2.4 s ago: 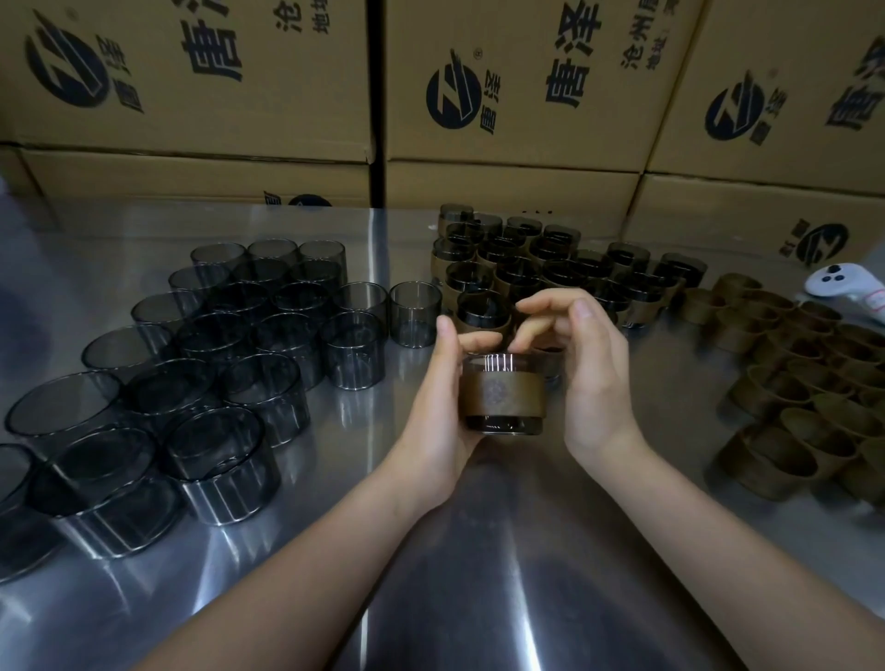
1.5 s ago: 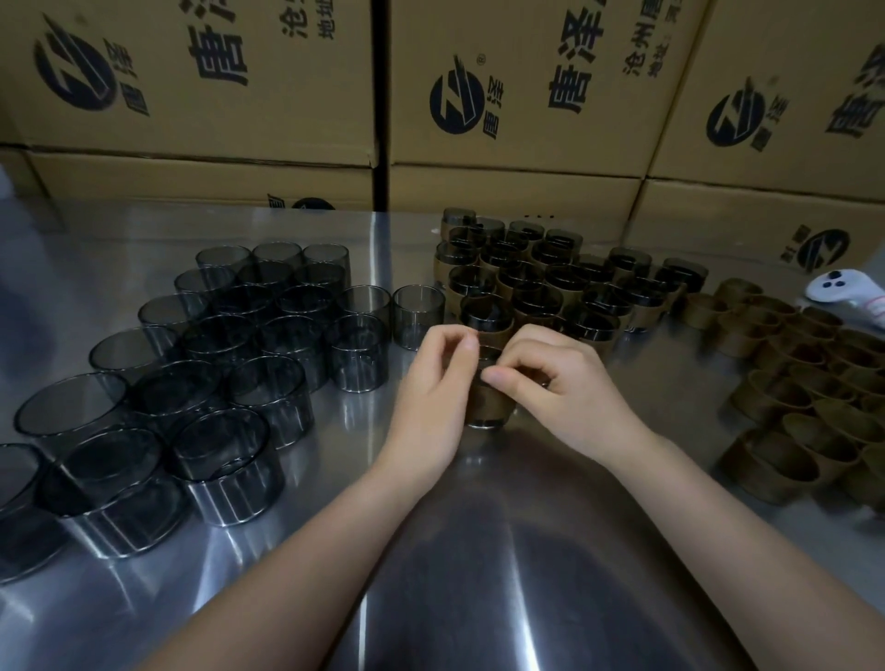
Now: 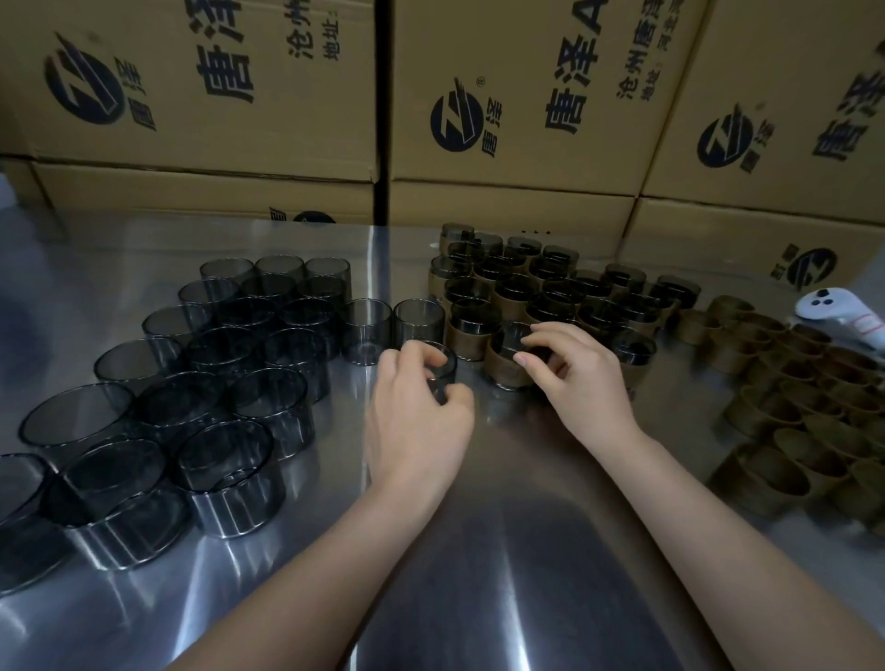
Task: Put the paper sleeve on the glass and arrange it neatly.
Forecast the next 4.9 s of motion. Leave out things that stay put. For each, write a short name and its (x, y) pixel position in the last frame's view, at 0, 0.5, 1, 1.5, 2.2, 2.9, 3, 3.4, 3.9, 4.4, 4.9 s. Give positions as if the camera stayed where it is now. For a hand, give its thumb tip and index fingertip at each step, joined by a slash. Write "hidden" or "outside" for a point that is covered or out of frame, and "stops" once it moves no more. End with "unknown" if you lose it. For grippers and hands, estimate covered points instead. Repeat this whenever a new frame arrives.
smoked glass cup: (433, 376) (472, 391) (476, 399) (475, 394) (469, 370) (473, 365) (474, 365) (476, 378) (487, 385) (492, 380) (482, 374)
brown paper sleeve: (762, 414) (762, 414) (719, 402) (685, 393) (627, 330) (546, 354) (540, 356) (521, 367) (514, 377) (508, 371) (496, 366)
left hand: (451, 382)/(446, 358) (493, 379)/(474, 410) (504, 414)/(490, 372) (498, 411)/(503, 352) (460, 340)/(467, 330) (481, 356)/(475, 343) (487, 357)/(468, 332) (480, 345)/(487, 336) (510, 371)/(503, 349) (500, 380)/(492, 346) (491, 385)/(480, 349)
right hand: (517, 356)/(519, 344) (660, 314)/(652, 322) (685, 373)/(702, 363) (663, 369)/(668, 346) (655, 305)/(637, 289) (559, 327)/(554, 315) (556, 326)/(546, 315) (534, 338)/(506, 317) (511, 353)/(498, 339) (477, 405)/(476, 319) (493, 394)/(486, 318)

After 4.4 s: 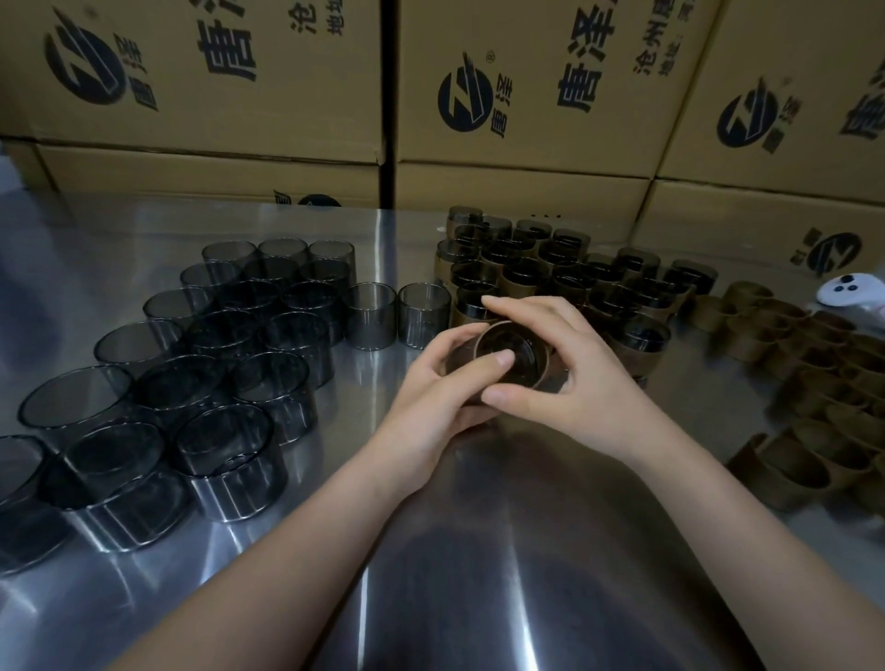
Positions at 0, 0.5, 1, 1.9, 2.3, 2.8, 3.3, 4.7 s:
smoked glass cup: (498, 365) (487, 359) (490, 356) (503, 359) (502, 360) (500, 357) (504, 353) (517, 419)
brown paper sleeve: (514, 356) (502, 351) (504, 350) (507, 352) (506, 353) (503, 355) (505, 356) (516, 399)
left hand: (506, 365)/(499, 331) (497, 370)/(486, 333) (501, 377)/(486, 329) (515, 367)/(513, 332) (485, 330)/(507, 337) (488, 341)/(504, 330) (482, 333)/(503, 312) (471, 329)/(514, 370)
right hand: (482, 391)/(482, 302) (499, 380)/(492, 301) (514, 368)/(505, 300) (534, 315)/(500, 314) (534, 310)/(491, 328) (532, 321)/(493, 333) (540, 314)/(499, 312) (527, 317)/(509, 367)

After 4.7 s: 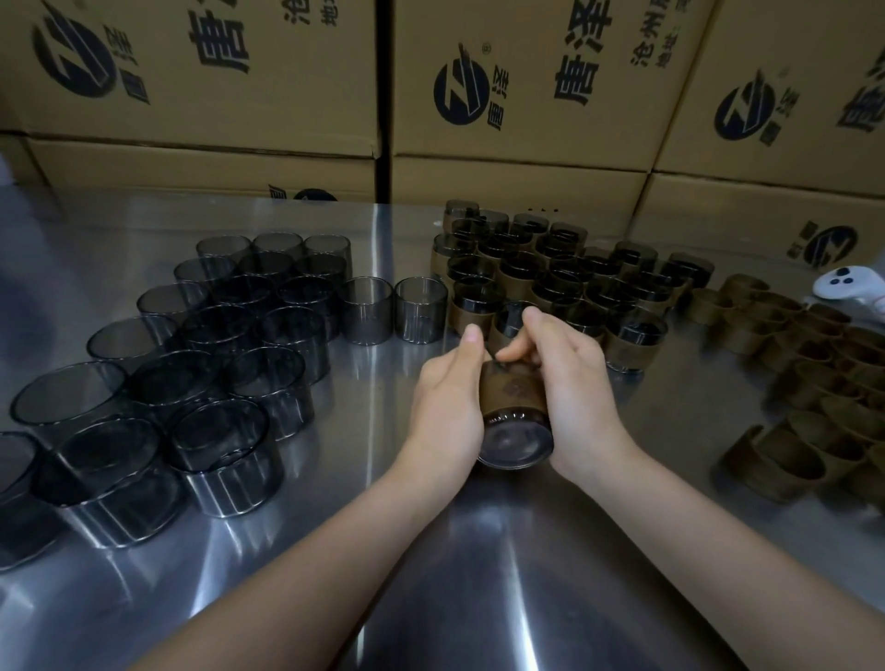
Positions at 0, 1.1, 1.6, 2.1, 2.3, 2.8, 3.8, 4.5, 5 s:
smoked glass cup: (514, 412) (526, 399) (534, 386) (520, 372) (508, 368) (524, 375) (538, 354) (530, 340) (530, 340)
brown paper sleeve: (513, 392) (526, 397) (535, 386) (521, 378) (508, 379) (523, 384) (535, 366) (526, 351) (532, 353)
smoked glass cup: (420, 310) (420, 310) (420, 310) (420, 310) (420, 310) (420, 310) (432, 329) (459, 359) (472, 370)
brown paper sleeve: (806, 385) (806, 385) (806, 385) (806, 385) (806, 385) (806, 385) (806, 385) (806, 385) (766, 388)
left hand: (468, 323)/(511, 364) (440, 309)/(489, 333) (516, 362)/(527, 347) (509, 354)/(509, 326) (499, 363)/(495, 316) (454, 355)/(458, 304) (445, 358)/(438, 316) (488, 370)/(459, 363) (501, 389)/(479, 369)
right hand: (524, 310)/(506, 361) (561, 307)/(513, 318) (587, 305)/(531, 306) (539, 307)/(513, 304) (497, 344)/(500, 309) (500, 355)/(519, 311) (523, 344)/(547, 306) (521, 331)/(544, 305) (705, 310)/(734, 308)

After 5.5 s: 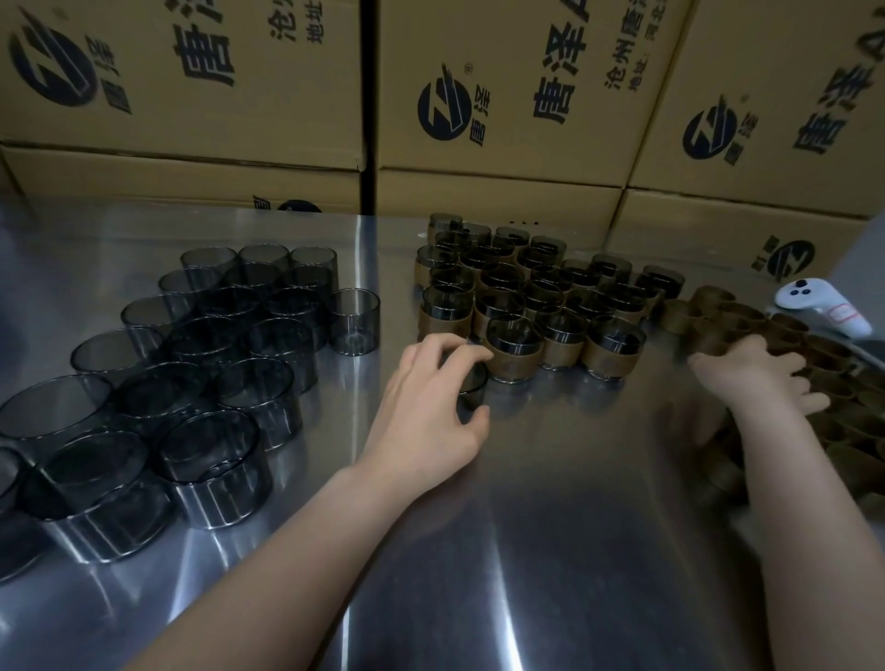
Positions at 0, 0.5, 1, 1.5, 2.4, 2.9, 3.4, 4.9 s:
smoked glass cup: (463, 386) (463, 386) (466, 378) (466, 359) (474, 374) (480, 375) (477, 369) (480, 358)
brown paper sleeve: (707, 397) (687, 399) (663, 336) (588, 324) (504, 354) (501, 357) (492, 353) (483, 350)
left hand: (484, 405)/(488, 351) (485, 383)/(497, 335) (455, 341)/(481, 338) (488, 364)/(470, 330) (464, 329)/(488, 336) (492, 353)/(490, 339) (481, 357)/(481, 337) (475, 352)/(478, 336)
right hand: (692, 355)/(745, 358) (684, 363)/(673, 361) (676, 310)/(644, 312) (590, 306)/(590, 286) (511, 325)/(489, 314) (490, 338)/(473, 320) (479, 384)/(479, 303) (512, 325)/(487, 309)

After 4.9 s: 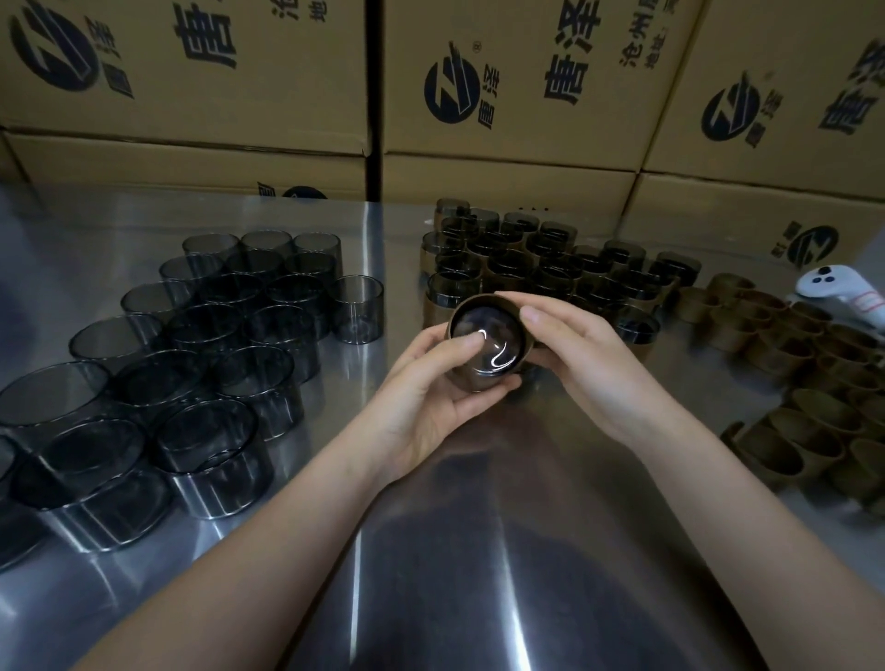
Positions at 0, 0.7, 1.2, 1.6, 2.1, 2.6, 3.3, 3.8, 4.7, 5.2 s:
smoked glass cup: (485, 346) (485, 341) (485, 337) (494, 334) (528, 389) (499, 410) (503, 414) (503, 404) (513, 368) (503, 375)
brown paper sleeve: (488, 338) (486, 337) (485, 338) (494, 337) (525, 368) (499, 390) (501, 394) (503, 404) (513, 370) (508, 371)
left hand: (481, 341)/(485, 324) (462, 319)/(490, 313) (457, 316)/(483, 305) (463, 323)/(487, 314) (514, 370)/(528, 345) (467, 321)/(512, 366) (472, 322)/(521, 364) (435, 307)/(492, 341) (512, 382)/(498, 328) (485, 335)/(503, 349)
right hand: (520, 312)/(493, 296) (521, 315)/(487, 305) (523, 315)/(491, 294) (535, 295)/(494, 297) (554, 294)/(512, 313) (513, 321)/(491, 358) (512, 313)/(503, 360) (530, 316)/(499, 334) (590, 289)/(543, 302) (476, 369)/(506, 365)

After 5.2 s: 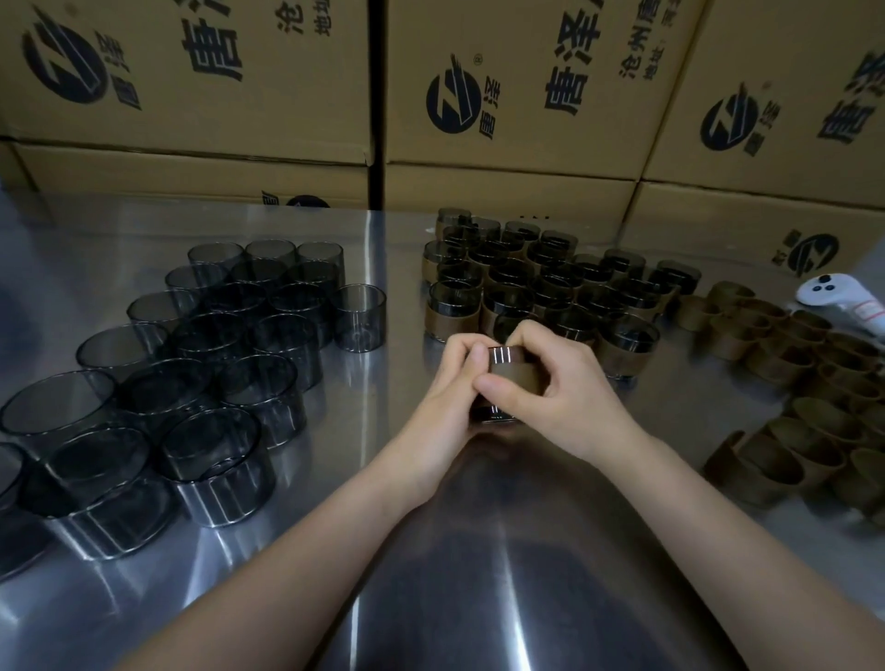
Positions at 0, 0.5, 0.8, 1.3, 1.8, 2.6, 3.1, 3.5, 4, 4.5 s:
smoked glass cup: (503, 385) (500, 392) (498, 392) (491, 389) (511, 372) (515, 359) stops
brown paper sleeve: (509, 380) (506, 386) (505, 387) (487, 398) (504, 382) (509, 370) stops
smoked glass cup: (361, 318) (361, 318) (361, 318) (361, 318) (361, 318) (361, 313) (374, 326) (395, 338) (416, 350) (419, 356)
left hand: (486, 344)/(504, 358) (473, 329)/(493, 358) (478, 331)/(489, 366) (453, 330)/(482, 318) (459, 356)/(484, 356) (404, 365)/(377, 298) (408, 360)/(395, 306) (415, 360)/(407, 318) (424, 368)/(420, 346) (442, 378)/(437, 330)
right hand: (476, 378)/(506, 374) (471, 370)/(510, 392) (470, 370)/(510, 391) (484, 387)/(509, 399) (496, 374)/(506, 380) (503, 362)/(504, 333) (659, 293)/(645, 284) (707, 342)/(759, 340) (711, 350)/(752, 361) (704, 348)/(738, 353)

